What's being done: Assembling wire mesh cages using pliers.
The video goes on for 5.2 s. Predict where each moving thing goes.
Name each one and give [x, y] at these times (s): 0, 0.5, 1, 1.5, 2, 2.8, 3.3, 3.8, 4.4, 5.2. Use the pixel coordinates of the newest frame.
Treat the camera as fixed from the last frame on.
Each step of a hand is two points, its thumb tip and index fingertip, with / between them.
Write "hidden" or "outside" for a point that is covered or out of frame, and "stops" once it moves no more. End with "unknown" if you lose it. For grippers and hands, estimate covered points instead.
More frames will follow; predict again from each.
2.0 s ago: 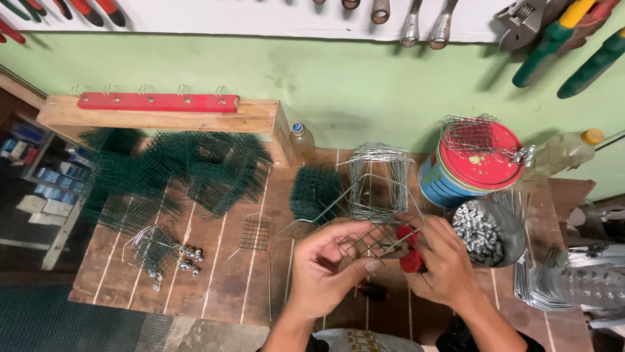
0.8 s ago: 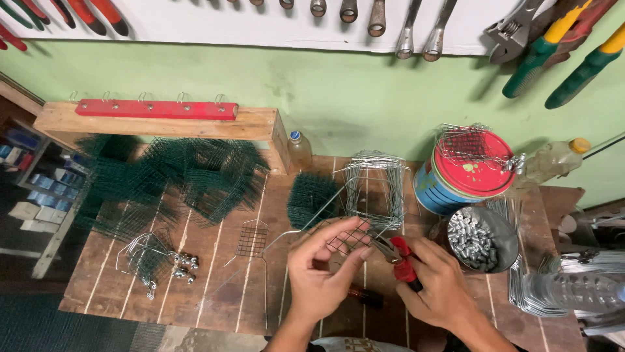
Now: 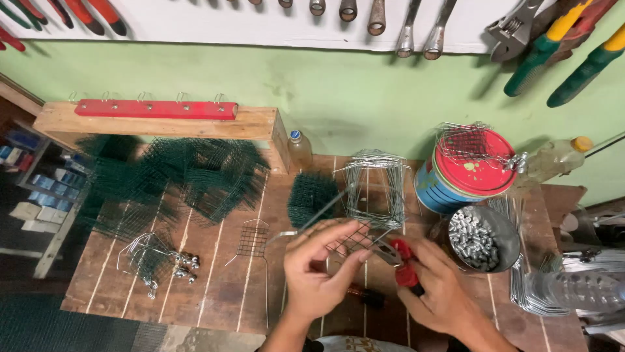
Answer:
red-handled needle-nose pliers: [401, 263] [412, 257] [416, 261] [415, 261] [415, 262] [418, 266] [410, 267] [398, 265] [377, 286] [359, 288]
bent wire frame with mesh panel: [352, 235] [365, 243] [370, 250] [369, 248] [362, 245] [363, 243] [355, 238] [333, 241] [304, 248] [291, 238]
left hand: [364, 251]/[357, 223] [360, 280]/[366, 231] [364, 286]/[376, 240] [364, 275]/[376, 240] [358, 271]/[362, 235] [368, 273]/[372, 231] [361, 263]/[357, 227] [344, 261]/[341, 227] [315, 265]/[316, 235] [299, 262]/[296, 224]
right hand: [402, 284]/[401, 263] [411, 261]/[412, 241] [415, 261]/[413, 243] [413, 266]/[409, 246] [415, 267]/[413, 250] [418, 267]/[419, 259] [410, 285]/[409, 266] [399, 281]/[401, 268] [377, 311]/[369, 301] [356, 317]/[359, 302]

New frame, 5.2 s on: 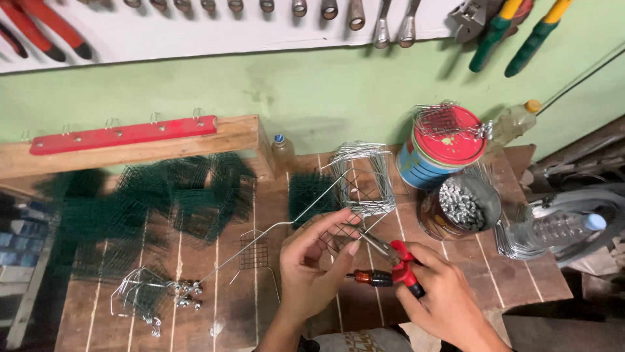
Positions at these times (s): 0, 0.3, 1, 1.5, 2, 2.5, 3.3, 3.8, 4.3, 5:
red-handled needle-nose pliers: [399, 262] [399, 271] [432, 209] [423, 214] [427, 220] [411, 200] [410, 204] [409, 216] [395, 219] [398, 217]
bent wire frame with mesh panel: [344, 225] [349, 224] [368, 215] [366, 213] [364, 212] [356, 220] [352, 211] [348, 215] [340, 217] [342, 219]
left hand: [355, 246]/[348, 210] [359, 245]/[354, 211] [370, 246]/[374, 201] [373, 236]/[370, 199] [374, 240]/[371, 206] [367, 240]/[366, 212] [358, 234]/[355, 203] [363, 230]/[354, 212] [353, 228]/[347, 213] [354, 239]/[348, 216]
right hand: [404, 289]/[404, 275] [400, 295]/[401, 292] [410, 229]/[404, 226] [394, 236]/[394, 230] [387, 241]/[390, 231] [376, 233]/[379, 229] [385, 232]/[381, 226] [377, 238]/[379, 230] [367, 239]/[365, 228] [371, 237]/[371, 230]

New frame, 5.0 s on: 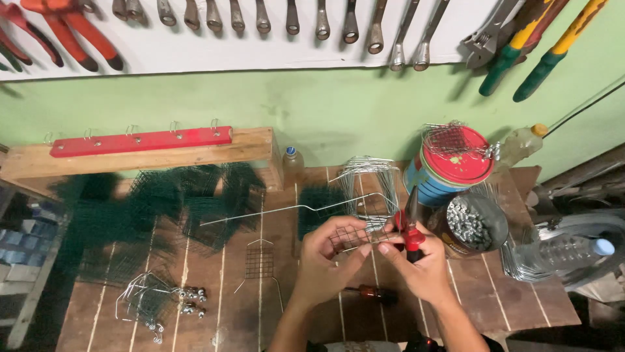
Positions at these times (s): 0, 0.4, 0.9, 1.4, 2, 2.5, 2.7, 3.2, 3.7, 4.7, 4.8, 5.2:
red-handled needle-nose pliers: [409, 230] [411, 240] [417, 222] [408, 223] [407, 219] [420, 214] [420, 212] [396, 223] [389, 222] [391, 214] [391, 214] [396, 212]
bent wire frame with mesh panel: [355, 230] [353, 230] [362, 235] [358, 232] [359, 228] [364, 220] [365, 216] [360, 202] stops
left hand: [368, 249]/[363, 227] [370, 246]/[363, 229] [373, 251]/[372, 234] [369, 250]/[367, 224] [374, 248]/[371, 219] [363, 261]/[367, 217] [356, 259]/[359, 220] [354, 249]/[350, 214] [352, 248]/[347, 213] [359, 238]/[355, 209] [360, 239]/[354, 208] [364, 236]/[357, 205]
right hand: [382, 248]/[382, 241] [383, 259]/[387, 245] [382, 248]/[385, 244] [394, 238]/[389, 239] [384, 233]/[385, 234] [388, 237]/[392, 233] [390, 235]/[394, 230] [372, 246]/[370, 241] [366, 251]/[367, 245] [376, 226]/[371, 224] [378, 224]/[375, 221] [374, 222]/[370, 219]

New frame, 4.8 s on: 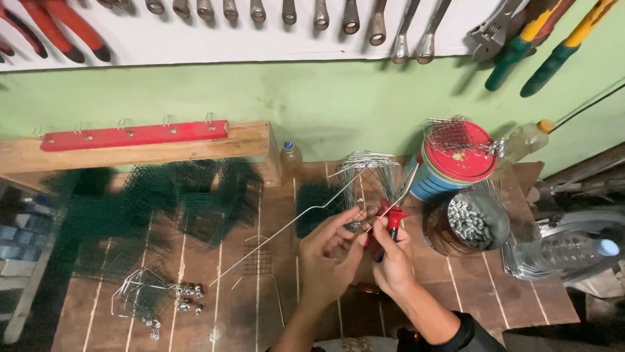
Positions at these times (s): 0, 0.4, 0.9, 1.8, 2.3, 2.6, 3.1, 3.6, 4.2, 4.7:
red-handled needle-nose pliers: [393, 213] [398, 212] [396, 210] [400, 210] [391, 215] [388, 212] [387, 209] [388, 210] [389, 211] [408, 209]
bent wire frame with mesh panel: [363, 200] [365, 198] [361, 198] [365, 197] [362, 194] [363, 193] [369, 196] [363, 193] [366, 196] [373, 189]
left hand: [361, 240]/[355, 208] [365, 237]/[359, 205] [362, 238]/[355, 207] [366, 240]/[359, 208] [355, 240]/[345, 202] [355, 239]/[346, 200] [358, 244]/[361, 205] [359, 242]/[355, 203] [357, 246]/[357, 210] [326, 240]/[324, 223]
right hand: [379, 223]/[376, 220] [375, 221]/[371, 217] [372, 225]/[372, 221] [377, 223]/[374, 221] [372, 235]/[364, 233] [372, 234]/[365, 233] [367, 228]/[362, 223] [370, 230]/[369, 227] [366, 234]/[369, 231] [382, 227]/[386, 228]

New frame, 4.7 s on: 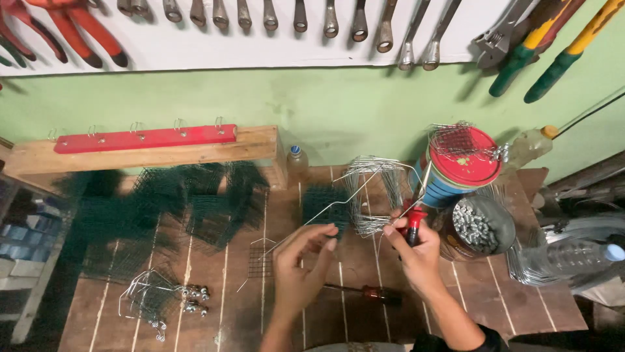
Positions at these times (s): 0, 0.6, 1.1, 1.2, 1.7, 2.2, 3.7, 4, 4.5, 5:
red-handled needle-nose pliers: [413, 213] [407, 236] [411, 235] [408, 240] [434, 231] [460, 216] [417, 219] [413, 218] [405, 215] [399, 209]
bent wire frame with mesh panel: [379, 194] [346, 237] [320, 214] [320, 216] [328, 214] [331, 184] [353, 221] [353, 217] [345, 209] [346, 209]
left hand: [332, 243]/[331, 226] [346, 248]/[343, 237] [330, 228]/[319, 220] [327, 227]/[310, 208] [329, 235]/[328, 209] [340, 219]/[318, 185] [365, 246]/[353, 221] [361, 241]/[350, 213] [355, 235]/[340, 201] [359, 236]/[349, 208]
right hand: [388, 231]/[391, 232] [391, 259]/[394, 251] [392, 256]/[407, 245] [398, 254]/[405, 246] [424, 247]/[433, 238] [431, 219]/[428, 204] [385, 238]/[386, 231] [384, 235]/[384, 228] [372, 241]/[372, 233] [373, 225]/[371, 224]

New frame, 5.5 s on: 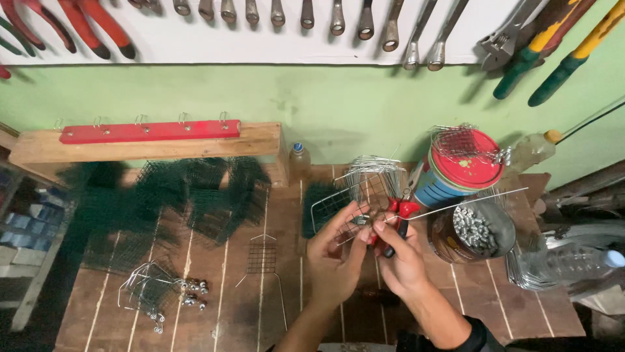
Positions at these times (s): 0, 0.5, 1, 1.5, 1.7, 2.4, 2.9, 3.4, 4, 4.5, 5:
red-handled needle-nose pliers: [403, 207] [410, 206] [396, 215] [402, 210] [402, 209] [398, 210] [402, 210] [404, 209] [399, 213] [409, 216] [409, 221]
left hand: [365, 232]/[354, 202] [350, 232]/[357, 213] [349, 235]/[343, 203] [359, 240]/[354, 210] [360, 238]/[357, 210] [360, 240]/[359, 213] [357, 239]/[355, 210] [364, 246]/[361, 210] [358, 247]/[348, 207] [363, 243]/[361, 207] [367, 245]/[363, 210]
right hand: [382, 225]/[382, 223] [384, 225]/[384, 223] [370, 241]/[368, 233] [372, 232]/[371, 227] [371, 229]/[371, 229] [377, 231]/[378, 228] [378, 230]/[376, 230] [377, 231]/[376, 229] [373, 239]/[371, 234] [374, 229]/[375, 226] [375, 228]/[375, 229]

